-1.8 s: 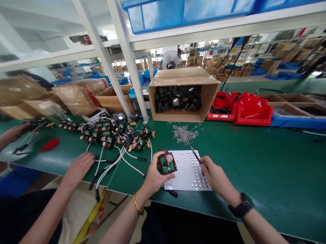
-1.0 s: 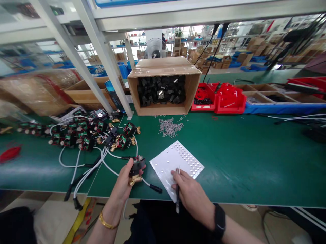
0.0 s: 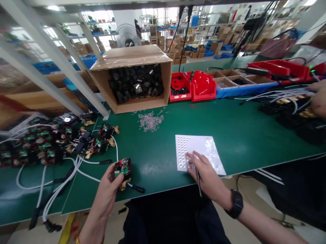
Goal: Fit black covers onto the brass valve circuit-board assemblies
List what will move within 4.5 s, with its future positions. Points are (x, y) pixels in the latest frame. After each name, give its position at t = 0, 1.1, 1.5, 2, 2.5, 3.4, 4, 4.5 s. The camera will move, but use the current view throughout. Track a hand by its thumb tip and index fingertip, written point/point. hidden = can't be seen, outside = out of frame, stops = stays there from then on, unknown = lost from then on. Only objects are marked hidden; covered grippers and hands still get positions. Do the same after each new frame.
brass valve circuit-board assembly with white cable: (123, 170) (152, 162) (151, 161) (151, 160) (151, 159) (149, 156) stops
metal tweezers: (198, 179) (184, 144) (182, 144) (182, 145) (182, 145) (172, 149) (167, 150) (166, 151)
white sheet of small round stickers: (198, 155) (175, 162) stops
left hand: (124, 171)/(121, 161) (158, 169)/(156, 151) (157, 167)/(155, 150) (156, 167)/(155, 150) (156, 166)/(155, 150) (155, 165)/(146, 151) (156, 164)/(142, 147) (155, 164)/(142, 147)
right hand: (187, 170)/(183, 161) (173, 144)/(173, 147) (172, 143)/(173, 146) (172, 143)/(173, 146) (172, 143)/(174, 147) (168, 148)/(169, 150) (160, 149)/(162, 150) (159, 149)/(160, 151)

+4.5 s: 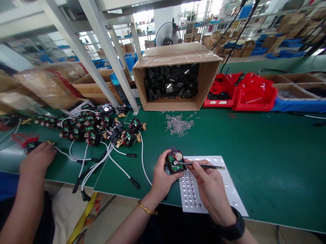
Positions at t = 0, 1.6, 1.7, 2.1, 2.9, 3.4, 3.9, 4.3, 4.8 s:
brass valve circuit-board assembly with white cable: (176, 161) (174, 156) (174, 156) (174, 156) (175, 157) (174, 166) (202, 186) (202, 188) (190, 173)
metal tweezers: (203, 166) (233, 108) (225, 102) (242, 124) (268, 158) (257, 171) (242, 189) (223, 211) (217, 207)
black plastic cover: hidden hidden hidden hidden (249, 162) (257, 165) (217, 187) (214, 187) (199, 172)
left hand: (183, 175)/(170, 151) (175, 166)/(175, 157) (175, 166)/(175, 157) unknown
right hand: (194, 162)/(194, 163) (213, 111)/(209, 114) (211, 104)/(208, 108) unknown

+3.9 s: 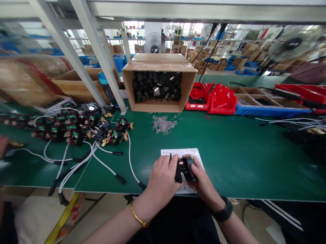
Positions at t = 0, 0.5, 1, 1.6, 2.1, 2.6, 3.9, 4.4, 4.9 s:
brass valve circuit-board assembly with white cable: (179, 169) (178, 170) (170, 160) (170, 158) (186, 157) (171, 156) (174, 153) (178, 153) (177, 154)
metal tweezers: (209, 171) (194, 187) (189, 185) (183, 167) hidden hidden (181, 121) (195, 147) (188, 137)
black plastic cover: (190, 169) (188, 170) (177, 159) (172, 160) (196, 160) (170, 160) (174, 157) (178, 157) (177, 158)
left hand: (182, 183)/(180, 158) (188, 186)/(180, 160) (179, 173)/(174, 151) (171, 151)/(172, 148) (172, 174)/(161, 148) (145, 124)/(124, 119) (149, 146)/(147, 149) (170, 151)/(169, 153) unknown
right hand: (190, 163)/(184, 157) (190, 164)/(182, 158) (176, 164)/(176, 156) (171, 166)/(173, 163) (198, 166)/(193, 160) (186, 159)/(176, 156) (180, 125)/(182, 129) (188, 151)/(189, 151) unknown

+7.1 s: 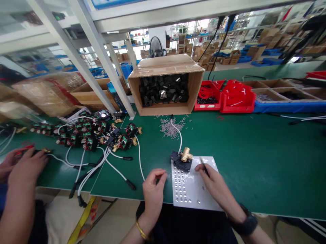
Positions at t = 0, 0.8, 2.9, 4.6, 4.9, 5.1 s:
brass valve circuit-board assembly with white cable: (182, 160) (183, 160) (248, 145) stops
brass valve circuit-board assembly with white cable: (125, 142) (125, 142) (122, 142) (46, 25) (91, 82) (158, 168)
metal tweezers: (205, 168) (200, 157) (202, 189) (189, 176) (190, 181) (224, 176)
black plastic cover: (181, 164) (182, 164) (245, 147) stops
left hand: (165, 171)/(164, 171) (175, 166)/(177, 167) (130, 136)/(119, 140) (73, 36)/(31, 22) (130, 120)/(114, 99) (163, 176)/(163, 160)
right hand: (199, 169)/(195, 170) (195, 158)/(192, 159) (202, 190)/(196, 173) (193, 176)/(188, 163) (194, 177)/(192, 167) (221, 161)/(202, 165)

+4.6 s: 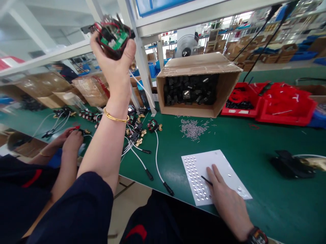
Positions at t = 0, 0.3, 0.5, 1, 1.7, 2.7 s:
brass valve circuit-board assembly with white cable: (113, 38) (148, 83) (182, 163) (192, 172) (189, 169) (184, 163)
metal tweezers: (208, 182) (208, 186) (254, 191) (224, 168) (222, 167) (210, 168)
left hand: (132, 45)/(107, 37) (167, 114)/(154, 96) (184, 171)/(185, 157) (196, 183)/(196, 160) (194, 182)/(193, 162) (190, 175)/(178, 152)
right hand: (212, 183)/(208, 168) (213, 183)/(212, 174) (252, 173)/(225, 173) (210, 160)/(210, 163) (209, 161)/(209, 164) (202, 164)/(202, 166)

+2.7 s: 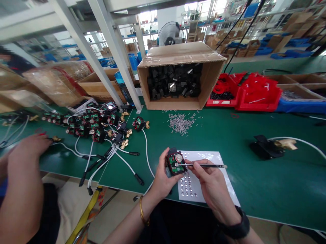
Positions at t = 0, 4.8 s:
metal tweezers: (204, 165) (191, 78)
right hand: (195, 162)/(195, 164) (179, 78)/(181, 87)

